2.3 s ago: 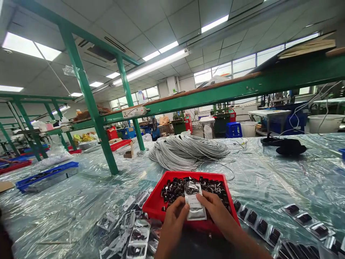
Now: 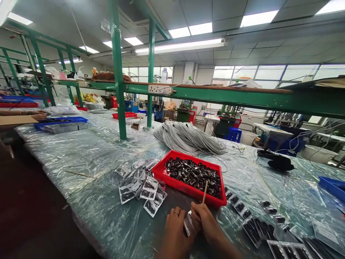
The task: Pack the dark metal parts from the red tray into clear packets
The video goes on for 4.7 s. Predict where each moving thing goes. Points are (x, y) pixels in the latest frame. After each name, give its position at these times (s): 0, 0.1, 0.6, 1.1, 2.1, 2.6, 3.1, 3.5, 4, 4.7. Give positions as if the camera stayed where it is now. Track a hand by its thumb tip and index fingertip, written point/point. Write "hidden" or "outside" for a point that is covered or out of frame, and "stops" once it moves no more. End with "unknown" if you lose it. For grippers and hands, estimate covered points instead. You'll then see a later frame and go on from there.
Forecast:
wooden stick: (204, 196) (205, 197) (200, 188) (203, 194) (210, 209) stops
clear packet with white card: (189, 224) (188, 224) (184, 225) (189, 222) (191, 171) (183, 172) (185, 174) (184, 174) (180, 167) (190, 162)
left hand: (190, 229)/(188, 217) (191, 230)/(188, 217) (187, 229)/(181, 213) (186, 228)/(184, 218) (191, 166)/(189, 170) (185, 166)/(184, 166) (186, 168)/(187, 168) (186, 167)/(184, 169) (179, 164)/(177, 167) (186, 167)/(186, 172)
right hand: (191, 202)/(198, 218) (191, 201)/(198, 218) (186, 188)/(188, 203) unknown

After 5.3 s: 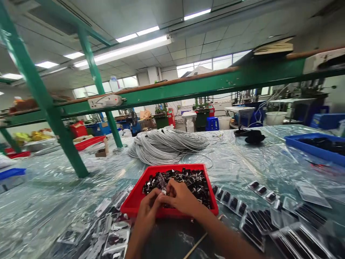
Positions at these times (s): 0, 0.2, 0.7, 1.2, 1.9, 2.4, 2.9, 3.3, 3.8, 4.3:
wooden stick: (196, 246) (196, 246) (196, 246) (196, 246) (196, 246) (198, 252) (204, 226) (195, 231) (207, 223) (203, 228)
clear packet with white card: (236, 205) (236, 205) (236, 205) (236, 205) (215, 203) (209, 247) outside outside outside outside
left hand: (165, 194)/(165, 200) (165, 197)/(163, 203) (169, 195)/(166, 200) (122, 195)/(120, 199) (159, 188)/(159, 186) unknown
right hand: (160, 198)/(169, 195) (163, 200)/(168, 197) (168, 196)/(168, 195) (181, 176)/(178, 167) (223, 215)/(207, 190) (220, 246)/(207, 239) (196, 232)/outside (184, 242)/outside (196, 241)/outside (192, 241)/outside

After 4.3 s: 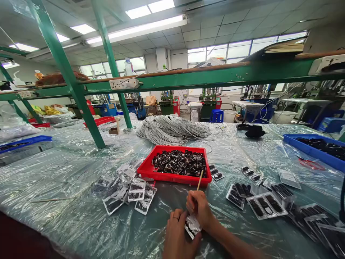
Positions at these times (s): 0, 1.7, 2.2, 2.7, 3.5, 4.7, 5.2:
wooden stick: (199, 184) (202, 177) hidden hidden hidden hidden hidden
clear packet with white card: (192, 226) (194, 220) (194, 186) (183, 165) (180, 169) (172, 170) (171, 168)
left hand: (193, 235)/(191, 213) (194, 234)/(187, 212) (196, 201)/(188, 176) (179, 164)/(178, 167) (174, 163)/(176, 164) (173, 160)/(171, 164) (169, 158)/(169, 163)
right hand: (190, 190)/(195, 206) (206, 191)/(209, 202) unknown

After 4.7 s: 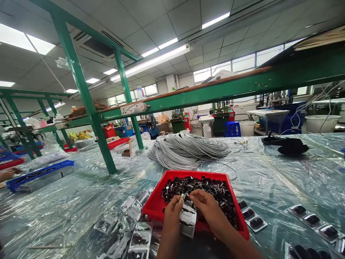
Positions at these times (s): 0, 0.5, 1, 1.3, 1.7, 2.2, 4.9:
clear packet with white card: (187, 217) (185, 211) (192, 199) (190, 205) (192, 200) (197, 209) (199, 207)
left hand: (187, 199)/(185, 202) (182, 195)/(182, 200) (184, 197)/(188, 200) (184, 201)/(188, 204) (187, 202)/(189, 205) (193, 211)/(192, 215) (192, 213)/(194, 212)
right hand: (190, 196)/(189, 199) (196, 190)/(194, 188) (191, 194)/(191, 197) (192, 196)/(186, 202) (192, 192)/(190, 197) unknown

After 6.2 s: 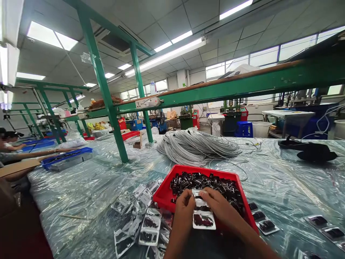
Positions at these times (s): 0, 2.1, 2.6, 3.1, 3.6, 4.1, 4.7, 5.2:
wooden stick: hidden hidden outside outside outside (242, 254) outside outside
clear packet with white card: (203, 211) (132, 194) hidden hidden hidden hidden hidden hidden
clear packet with white card: hidden hidden hidden (288, 255) outside outside outside outside
left hand: (196, 197)/(193, 202) (145, 184)/(151, 187) (190, 194)/(190, 193) (214, 244)/(216, 240) outside outside outside outside
right hand: (202, 191)/(200, 194) (222, 216)/(218, 216) outside outside/(277, 244) outside outside outside outside

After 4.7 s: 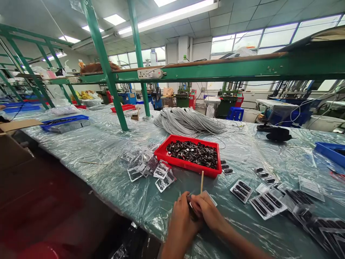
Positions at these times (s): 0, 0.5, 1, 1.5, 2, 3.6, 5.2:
wooden stick: (202, 185) (214, 177) (215, 186) (220, 176) (218, 180) hidden (193, 206)
clear packet with white card: (201, 205) (202, 212) (202, 210) (206, 209) (205, 210) (196, 189) (199, 193)
left hand: (198, 216)/(190, 194) (201, 222)/(199, 205) (203, 220)/(199, 205) (209, 215)/(202, 200) (208, 215)/(202, 201) (192, 201)/(191, 191) (204, 249)/(199, 215)
right hand: (191, 196)/(201, 212) (199, 180)/(207, 196) (200, 193)/(212, 209) (206, 178)/(212, 193) (204, 181)/(211, 196) unknown

